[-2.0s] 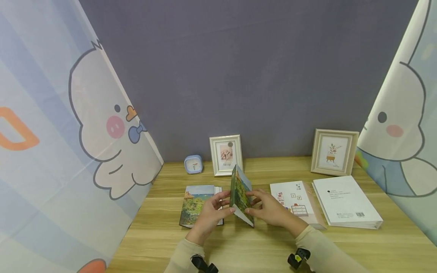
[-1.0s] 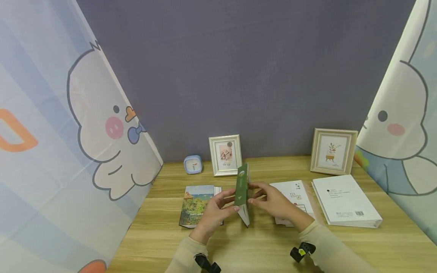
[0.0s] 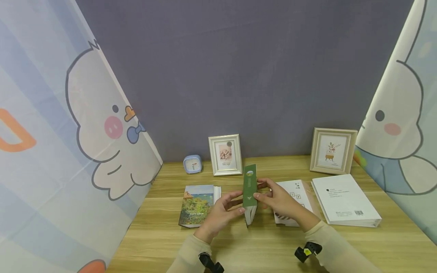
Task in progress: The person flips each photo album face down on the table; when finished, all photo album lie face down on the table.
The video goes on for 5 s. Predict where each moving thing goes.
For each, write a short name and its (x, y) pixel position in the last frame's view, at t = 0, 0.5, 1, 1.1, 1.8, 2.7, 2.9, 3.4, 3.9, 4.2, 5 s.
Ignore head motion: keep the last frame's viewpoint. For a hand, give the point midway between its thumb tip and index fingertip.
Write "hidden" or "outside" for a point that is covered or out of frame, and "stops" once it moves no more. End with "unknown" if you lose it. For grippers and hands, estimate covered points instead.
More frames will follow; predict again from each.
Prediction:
green landscape-cover photo album: (250, 196) (254, 196) (254, 198) (254, 199) (253, 201) (251, 202) stops
left hand: (244, 204) (247, 209) (246, 212) (246, 213) (248, 218) (247, 218) (247, 218) (245, 217) (233, 207) (215, 200) (185, 206)
right hand: (256, 190) (259, 192) (265, 196) (267, 196) (272, 209) (270, 212) (269, 213) (267, 213) (264, 210) (258, 205) (240, 204)

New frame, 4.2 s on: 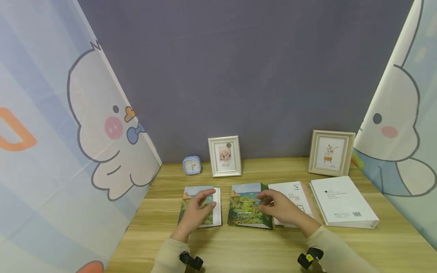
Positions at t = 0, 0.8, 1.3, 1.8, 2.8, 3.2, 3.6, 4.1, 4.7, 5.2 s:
left hand: (214, 201) (184, 206) (177, 209) (174, 213) (179, 222) (179, 222) (178, 221) (177, 217) (176, 214) (177, 213)
right hand: (258, 206) (239, 205) (226, 207) (218, 212) (208, 224) (207, 227) (208, 228) (207, 226) stops

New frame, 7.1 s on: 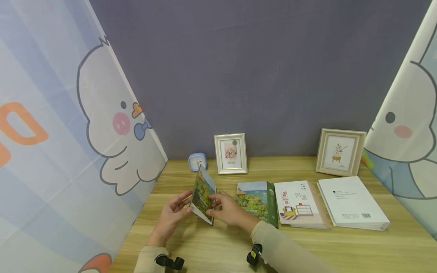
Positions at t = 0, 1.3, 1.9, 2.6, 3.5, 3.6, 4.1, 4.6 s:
green landscape-cover photo album: (203, 196) (207, 195) (210, 194) (214, 196) (217, 197) stops
left hand: (188, 204) (199, 204) (203, 207) (206, 208) (206, 211) stops
right hand: (204, 208) (210, 196) (214, 193) (218, 195) (223, 195) (224, 195) (226, 197) (226, 200)

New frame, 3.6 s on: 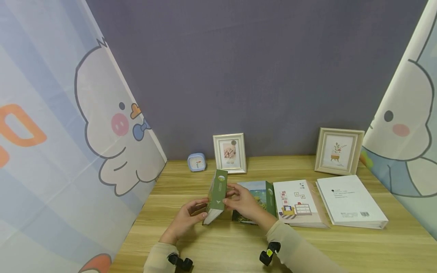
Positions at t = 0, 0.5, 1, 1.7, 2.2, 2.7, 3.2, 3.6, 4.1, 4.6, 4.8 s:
green landscape-cover photo album: (216, 197) (216, 198) (215, 199) (212, 199) (211, 200) (210, 201) stops
left hand: (205, 211) (205, 212) (204, 213) (200, 215) (198, 215) stops
right hand: (223, 195) (225, 197) (225, 200) (222, 204) (220, 207) (219, 210) (218, 211) (218, 213) stops

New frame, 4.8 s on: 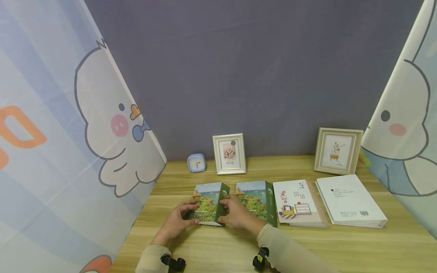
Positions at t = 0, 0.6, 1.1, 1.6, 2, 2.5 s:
left hand: (197, 217) (197, 217) (196, 208) (198, 199) (202, 192) (200, 186)
right hand: (217, 215) (217, 215) (222, 210) (234, 200) (251, 190) (275, 181)

